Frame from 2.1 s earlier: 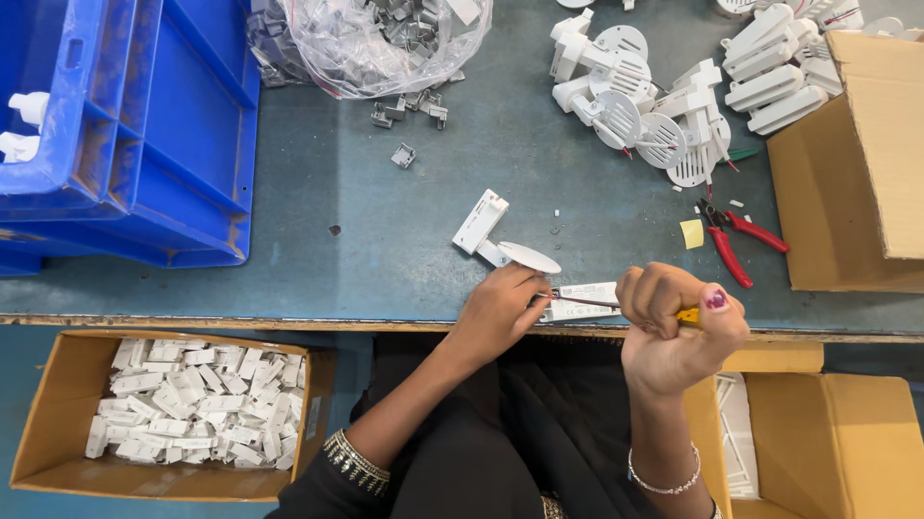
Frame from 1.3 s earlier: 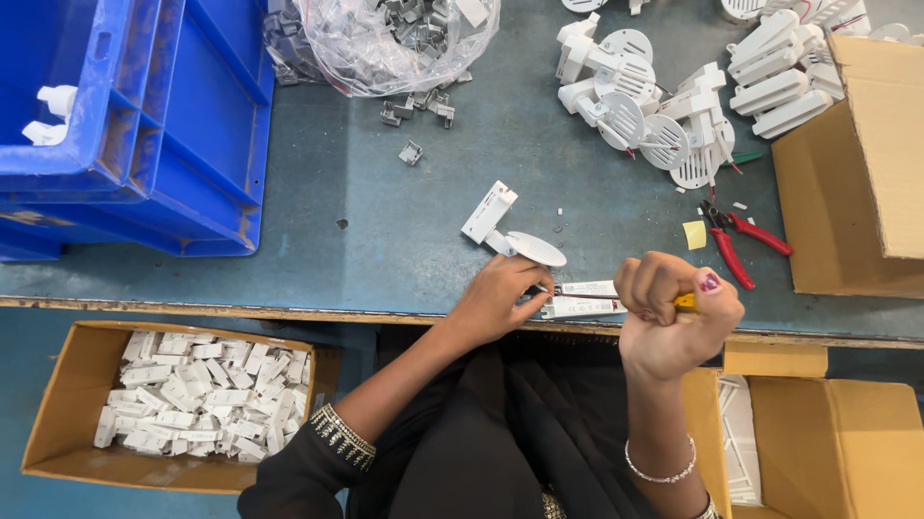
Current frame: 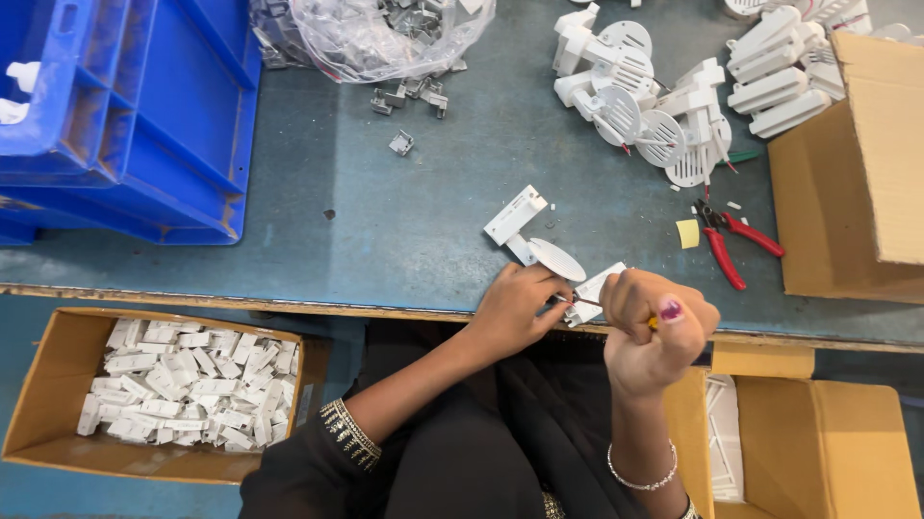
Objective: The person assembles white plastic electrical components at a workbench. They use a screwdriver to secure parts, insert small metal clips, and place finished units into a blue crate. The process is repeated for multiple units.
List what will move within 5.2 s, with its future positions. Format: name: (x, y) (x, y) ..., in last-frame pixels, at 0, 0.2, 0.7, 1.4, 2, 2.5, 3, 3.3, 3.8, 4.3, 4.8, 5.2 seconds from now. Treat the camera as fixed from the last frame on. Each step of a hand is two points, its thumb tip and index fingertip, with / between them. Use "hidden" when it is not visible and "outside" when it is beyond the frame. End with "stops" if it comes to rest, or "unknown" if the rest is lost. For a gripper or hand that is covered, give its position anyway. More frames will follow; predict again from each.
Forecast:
yellow-handled screwdriver: (635, 317) (693, 311) (707, 319) (672, 306) (667, 298) stops
left hand: (567, 309)/(565, 299) (563, 306)/(564, 296) (553, 304)/(554, 293) (554, 302)/(553, 289) (553, 300)/(548, 290) (552, 295)/(550, 287) (551, 294)/(548, 284) (552, 297)/(555, 282) (555, 298)/(560, 286) (554, 302)/(558, 290) (558, 296)/(554, 285) (558, 294)/(555, 287)
right hand: (672, 304)/(657, 337) (776, 296)/(716, 335) (806, 311)/(738, 344) (756, 289)/(705, 327) (740, 273)/(690, 321) (740, 275)/(692, 322) (743, 277)/(692, 323) (738, 279)/(688, 322) stops

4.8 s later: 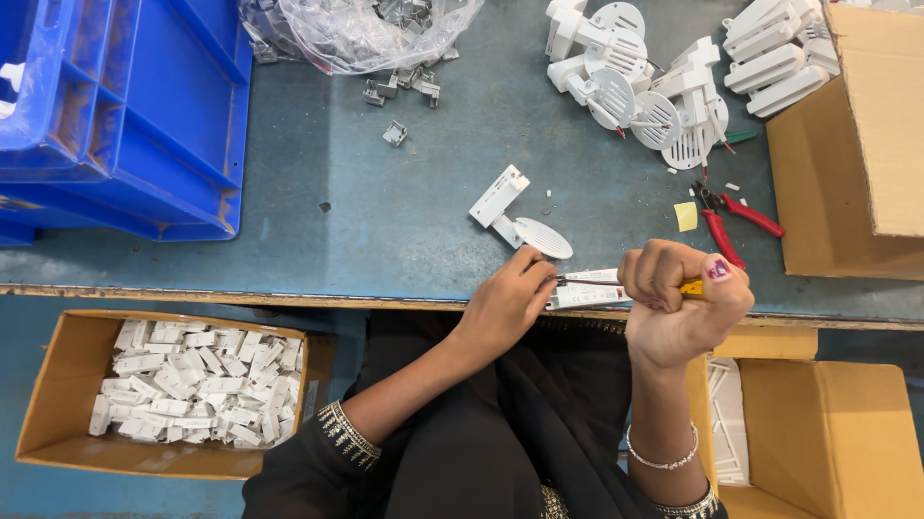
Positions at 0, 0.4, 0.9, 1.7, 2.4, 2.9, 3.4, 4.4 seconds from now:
right hand: (724, 265)/(682, 310) (728, 266)/(684, 312) (732, 270)/(686, 313) (747, 276)/(695, 315) (734, 275)/(687, 308) (743, 267)/(694, 311) stops

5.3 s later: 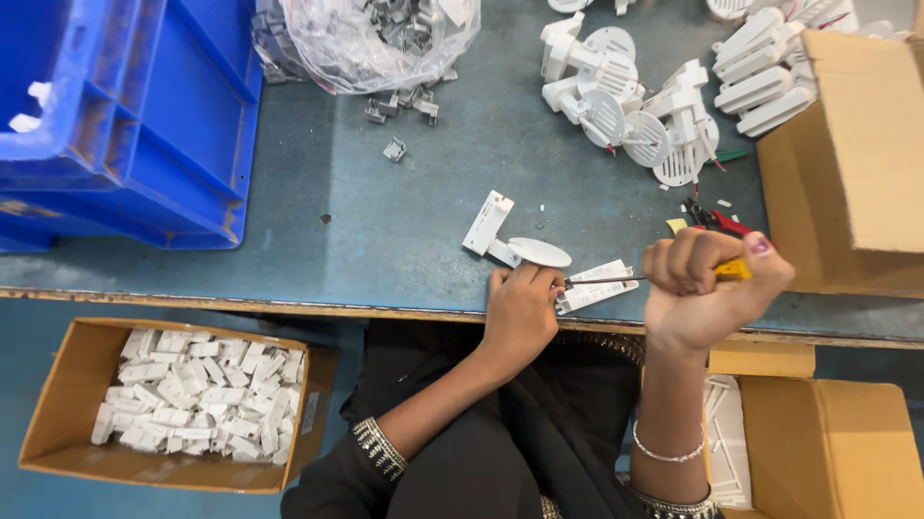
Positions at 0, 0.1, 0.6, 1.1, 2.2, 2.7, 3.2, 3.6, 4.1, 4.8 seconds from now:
yellow-handled screwdriver: (686, 274) (721, 283) (598, 309) (587, 307) (619, 216) stops
white adapter with round slotted disc: (505, 245) (503, 247) (487, 229) (469, 237) stops
white rectangular driver box: (596, 287) (594, 289) (562, 295) (548, 291) (558, 286) stops
small grey clip cover: (394, 150) (394, 150) (394, 150) (394, 150) hidden hidden hidden hidden hidden (569, 336)
left hand: (559, 290)/(560, 288) (557, 292)/(558, 288) (528, 285)/(526, 279) (489, 283)/(507, 277) (433, 253)/(431, 248) (466, 300)/(470, 291) (475, 296)/(479, 286) (477, 294)/(479, 287) (476, 293)/(478, 284) (498, 296)/(501, 273)
right hand: (774, 247)/(710, 297) (827, 253)/(746, 307) (556, 311)/(569, 268) (545, 309)/(562, 266) (547, 296)/(543, 272) (564, 324)/(556, 325) (528, 380)/(523, 382) (502, 309)/(506, 297) (487, 305)/(488, 296) (588, 345)/(596, 346)

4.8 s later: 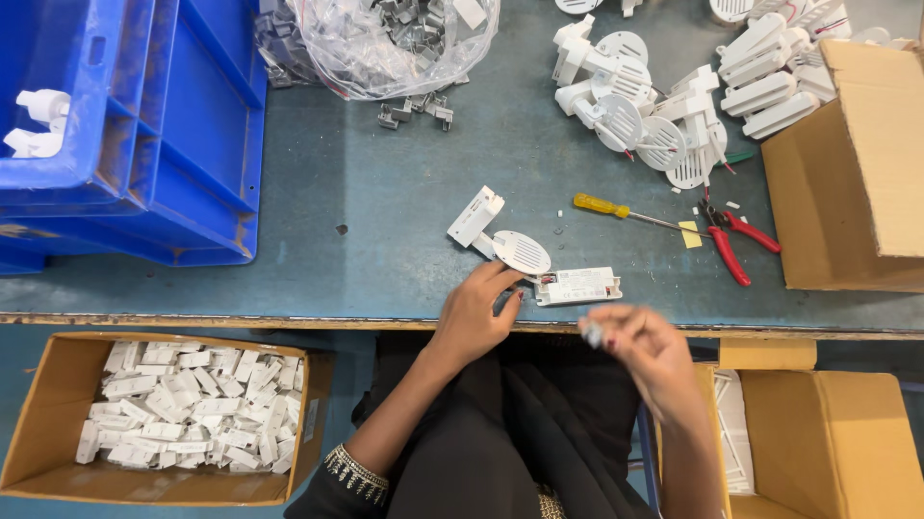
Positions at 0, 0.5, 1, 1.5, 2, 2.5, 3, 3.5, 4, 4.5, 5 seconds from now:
small grey clip cover: (592, 333) (579, 280) (594, 269) (579, 280) (551, 284) (549, 283) (552, 281) (554, 286) stops
left hand: (518, 294)/(521, 272) (514, 291)/(521, 265) (510, 288)/(521, 263) (510, 289)/(524, 265) (515, 284)/(528, 264) (519, 284)/(527, 267) (525, 285)/(525, 267) (530, 288)/(529, 266) (539, 297)/(537, 279) (537, 304)/(540, 275) (534, 308)/(540, 282)
right hand: (609, 341)/(616, 342) (584, 295)/(579, 264) (599, 287)/(603, 252) (589, 296)/(588, 268) (553, 298)/(556, 267) (548, 296)/(549, 271) (554, 293)/(554, 279) (552, 312)/(555, 271) (551, 305)/(556, 277) (552, 310)/(557, 276) (557, 313)/(558, 281)

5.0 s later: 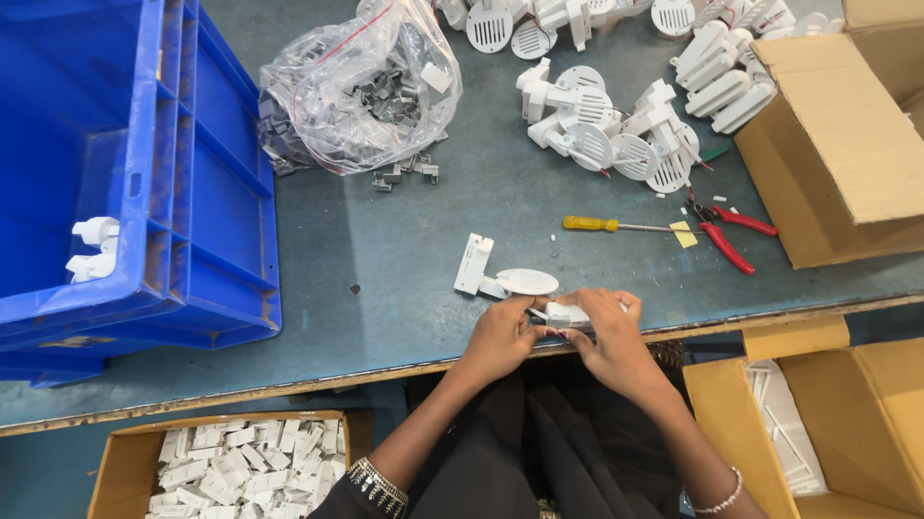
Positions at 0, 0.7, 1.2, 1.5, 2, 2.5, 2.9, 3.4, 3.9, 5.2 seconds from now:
white adapter with round slotted disc: (495, 283) (493, 284) (518, 240) outside (61, 210) hidden hidden hidden hidden hidden
white rectangular driver box: (580, 314) (576, 318) (568, 243) (47, 10) outside hidden hidden hidden hidden hidden
left hand: (546, 333)/(546, 307) (547, 328)/(544, 299) (493, 239)/(509, 242) outside/(68, 118) (0, 132)/(11, 128) (148, 214)/(141, 195) (526, 313)/(535, 301) (538, 321)/(543, 310) stops
right hand: (568, 333)/(562, 303) (566, 337)/(560, 302) (608, 289)/(610, 278) (600, 285)/(601, 280) (596, 287)/(597, 280) (811, 256)/(807, 244) outside outside/(903, 146) (921, 207)/(900, 152) (916, 209)/outside

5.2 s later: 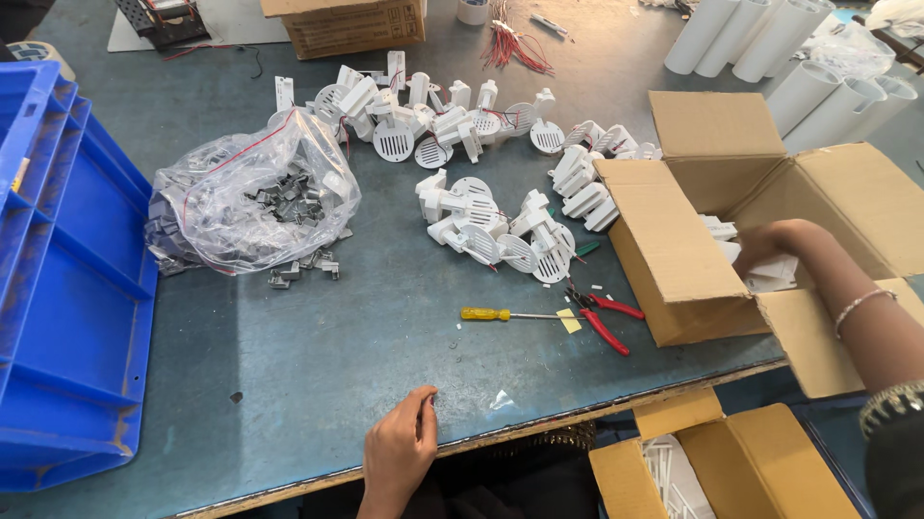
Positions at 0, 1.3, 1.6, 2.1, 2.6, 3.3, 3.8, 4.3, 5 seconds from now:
white rectangular driver box: hidden hidden hidden hidden hidden (732, 223) (762, 255) (523, 363) (487, 393)
white adapter with round slotted disc: (463, 239) (463, 239) (463, 239) (463, 239) (463, 239) (463, 239) (450, 259) (345, 350) (352, 379)
left hand: (429, 404)/(431, 391) (429, 404)/(431, 392) (431, 404)/(433, 390) (431, 402)/(433, 390) (457, 403)/(466, 390) (479, 282)/(485, 260) (457, 283)/(460, 272) (405, 350)/(396, 342) (416, 389)/(409, 382)
right hand: (735, 284)/(744, 263) (711, 212)/(713, 197) (716, 290)/(711, 278) (700, 282)/(694, 267) (697, 257)/(690, 258) (717, 212)/(735, 220) (796, 270)/(791, 258) (537, 353)/(541, 355) (508, 398)/(484, 368)

